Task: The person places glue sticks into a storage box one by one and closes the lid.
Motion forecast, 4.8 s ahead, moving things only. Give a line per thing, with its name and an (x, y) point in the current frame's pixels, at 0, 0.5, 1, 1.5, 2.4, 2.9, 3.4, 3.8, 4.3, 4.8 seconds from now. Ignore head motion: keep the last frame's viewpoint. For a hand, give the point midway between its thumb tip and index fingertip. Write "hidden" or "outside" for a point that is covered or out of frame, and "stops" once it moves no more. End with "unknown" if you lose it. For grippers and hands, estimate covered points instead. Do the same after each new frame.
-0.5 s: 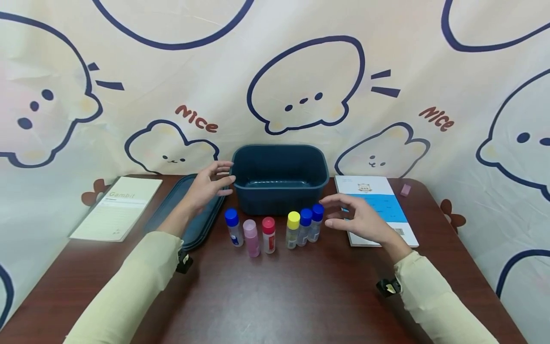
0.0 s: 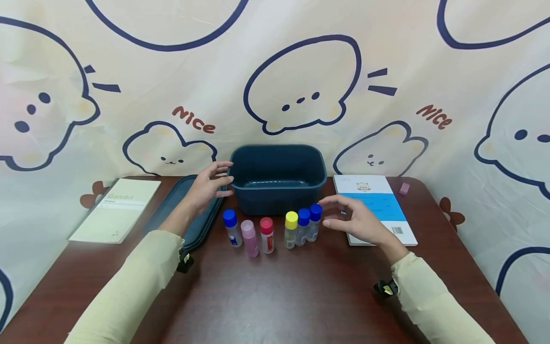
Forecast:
clear glue stick with blue cap: (315, 223) (315, 223) (315, 223) (314, 222) (319, 201) (314, 192) (308, 182) (307, 176) (302, 169) (300, 163)
right hand: (315, 213) (312, 212) (312, 209) (309, 210) (318, 187) (322, 180) (320, 171) (321, 165) (314, 160) (309, 153)

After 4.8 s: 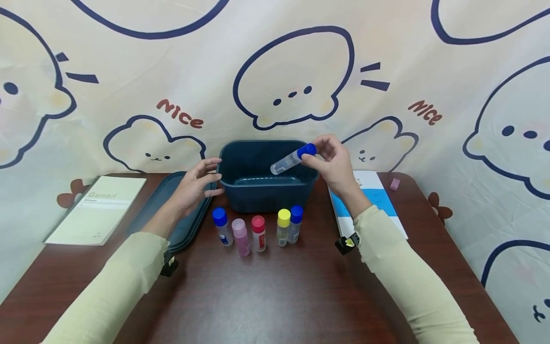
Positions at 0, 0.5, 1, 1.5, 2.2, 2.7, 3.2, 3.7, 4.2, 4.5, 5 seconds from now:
clear glue stick with blue cap: (293, 160) (291, 159) (289, 159) (287, 158) (285, 160) (282, 163) stops
right hand: (302, 150) (296, 147) (289, 145) (283, 142) (277, 146) (275, 149) (276, 151) (276, 149) (278, 145) (279, 144) (283, 144)

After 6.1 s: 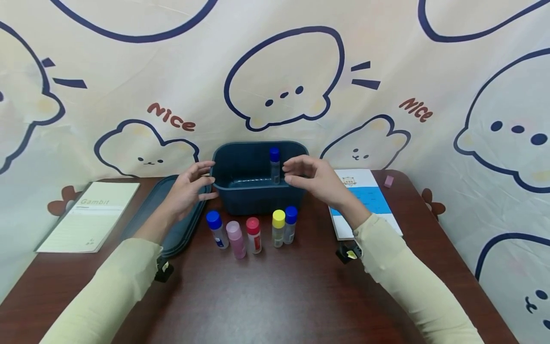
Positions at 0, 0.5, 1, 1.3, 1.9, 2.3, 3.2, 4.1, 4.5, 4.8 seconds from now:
clear glue stick with blue cap: (290, 225) (290, 225) (290, 225) (290, 225) (290, 224) (291, 219) (288, 193) (283, 168) stops
right hand: (280, 172) (287, 189) (288, 201) (285, 207) (284, 211) (286, 205) (291, 180) (294, 155) (292, 154) (286, 153)

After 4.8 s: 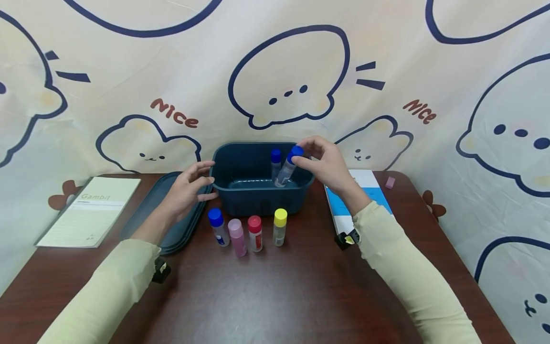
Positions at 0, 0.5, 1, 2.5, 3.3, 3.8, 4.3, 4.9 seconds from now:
clear glue stick with blue cap: (289, 166) (286, 166) (279, 170) stops
right hand: (289, 152) (282, 151) (274, 156) (271, 161) (274, 156) (276, 155) (279, 159) (281, 164)

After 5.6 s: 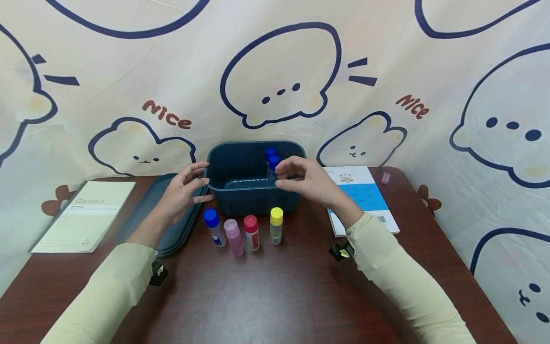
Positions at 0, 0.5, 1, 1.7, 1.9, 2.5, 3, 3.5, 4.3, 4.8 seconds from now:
clear glue stick with yellow cap: (276, 226) (276, 226) (276, 226) (276, 226) (276, 226) (277, 220) (279, 203) (274, 188) (267, 171) (271, 167)
right hand: (271, 176) (268, 189) (265, 200) (267, 212) (268, 213) (271, 206) (277, 189) (280, 175) (278, 160) (278, 155)

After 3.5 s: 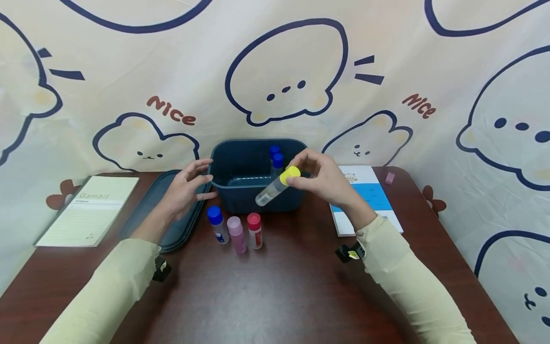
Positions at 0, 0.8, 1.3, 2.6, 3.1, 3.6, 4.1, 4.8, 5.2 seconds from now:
clear glue stick with yellow cap: (278, 186) (271, 170) (275, 165) (280, 172) stops
right hand: (284, 173) (283, 158) (282, 153) (272, 163) (272, 168) (272, 169) (274, 166) (271, 163) (266, 168)

